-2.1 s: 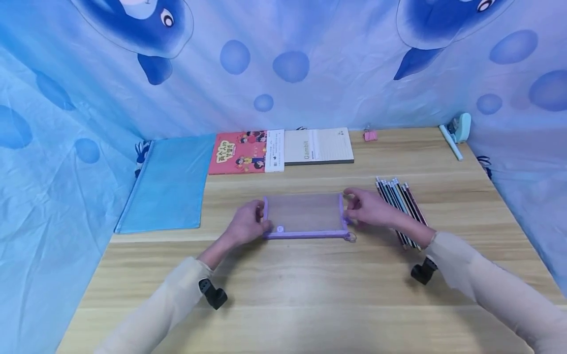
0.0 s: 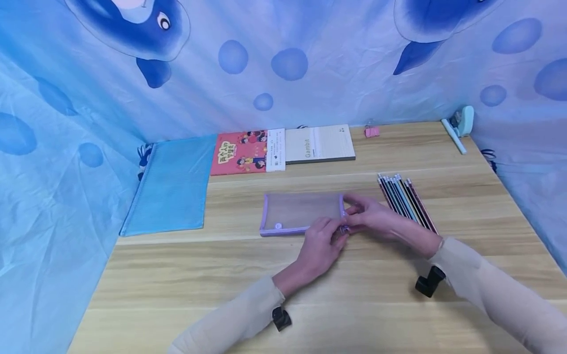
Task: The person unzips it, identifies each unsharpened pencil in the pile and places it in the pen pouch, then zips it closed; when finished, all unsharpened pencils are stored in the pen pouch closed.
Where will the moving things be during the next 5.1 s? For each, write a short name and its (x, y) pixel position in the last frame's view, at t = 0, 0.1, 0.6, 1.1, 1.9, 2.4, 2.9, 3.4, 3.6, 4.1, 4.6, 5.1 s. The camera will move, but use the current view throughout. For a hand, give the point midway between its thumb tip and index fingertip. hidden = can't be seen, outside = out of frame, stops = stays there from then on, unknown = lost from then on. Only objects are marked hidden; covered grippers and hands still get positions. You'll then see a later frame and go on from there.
purple mesh pen pouch: (303, 213) (303, 213) (306, 214) (314, 211) (317, 214) (315, 216) (313, 210) (302, 216) (298, 217) stops
left hand: (343, 231) (341, 232) (325, 233) (287, 234) (266, 243) (294, 236) (317, 225) (304, 210) (302, 207) stops
right hand: (341, 209) (341, 211) (343, 209) (351, 207) (353, 207) (348, 207) (349, 195) (385, 192) (390, 194) (387, 199) stops

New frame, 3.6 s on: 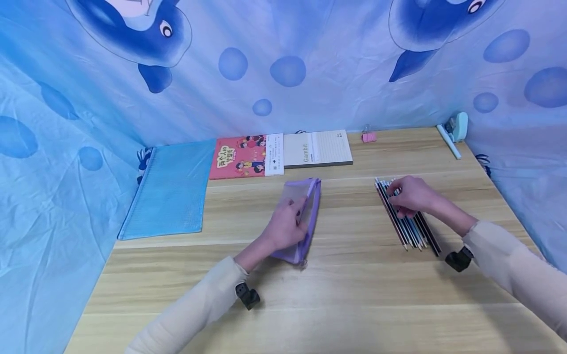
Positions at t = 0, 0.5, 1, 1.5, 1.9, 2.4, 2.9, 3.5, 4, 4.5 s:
purple mesh pen pouch: (297, 220) (292, 221) (293, 222) (293, 222) (292, 222) (291, 221) (292, 220) (295, 217) (298, 216) (294, 209)
black striped pencil: hidden hidden hidden hidden (390, 212) (383, 198) (340, 198) (311, 205) (307, 209) (298, 206)
left hand: (300, 210) (298, 210) (299, 210) (299, 210) (298, 211) (297, 210) (297, 208) (300, 206) (300, 204) (287, 195)
right hand: (386, 197) (384, 202) (382, 200) (381, 198) (380, 200) (374, 191) (340, 188) (310, 205) (306, 211) (326, 197)

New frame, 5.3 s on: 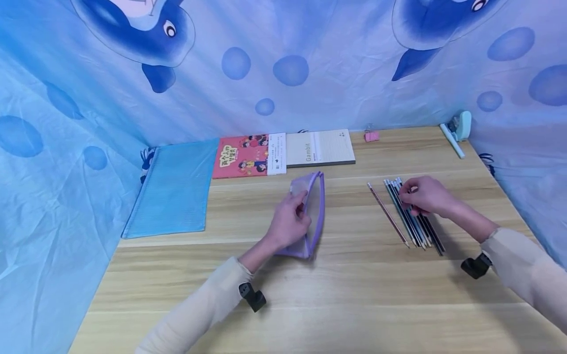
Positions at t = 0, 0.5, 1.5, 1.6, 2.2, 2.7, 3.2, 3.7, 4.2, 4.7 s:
dark green pencil: hidden (410, 214) (401, 214) (400, 213) (389, 195) (354, 195) (323, 201) (311, 207) hidden hidden
right hand: (397, 197) (397, 201) (392, 204) (392, 204) (386, 185) (355, 186) (324, 194) (313, 200) (361, 185) (403, 202)

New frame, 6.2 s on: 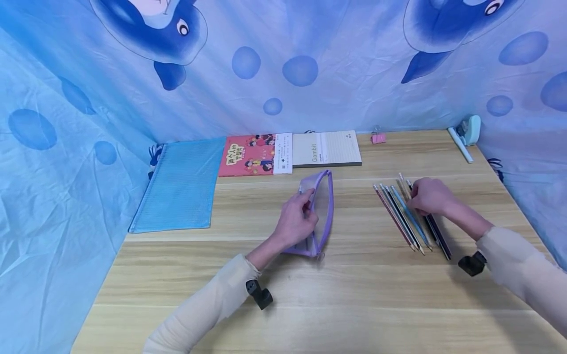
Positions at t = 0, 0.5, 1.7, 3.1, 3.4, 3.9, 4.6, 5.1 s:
navy and silver striped pencil: (432, 223) (432, 223) (432, 223) (432, 223) (432, 223) (429, 223) (425, 222) (402, 213)

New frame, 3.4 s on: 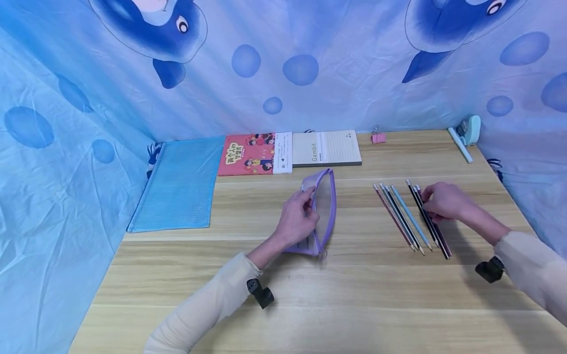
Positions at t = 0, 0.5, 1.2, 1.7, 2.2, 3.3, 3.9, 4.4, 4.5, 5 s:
navy and silver striped pencil: (431, 223) (431, 224) (427, 222) (404, 214) (354, 199) (322, 216) hidden hidden hidden hidden
right hand: (423, 207) (422, 208) (418, 201) (399, 189) (360, 176) (324, 193) (386, 184) (434, 200) (433, 202) (426, 205)

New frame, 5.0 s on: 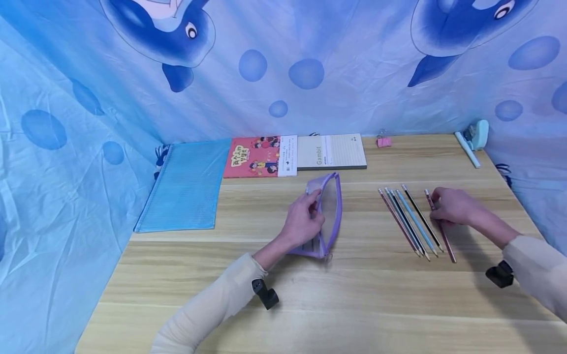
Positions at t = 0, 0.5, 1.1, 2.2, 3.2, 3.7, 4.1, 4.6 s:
purple mesh pen pouch: (320, 216) (319, 216) (319, 216) (318, 214) (321, 219) (325, 216) (327, 205) (333, 204)
red striped pencil: (441, 226) (409, 214) (365, 197) (327, 208) hidden hidden hidden hidden
left hand: (316, 203) (315, 202) (314, 202) (316, 200) (315, 209) (281, 209) (287, 222) (288, 219)

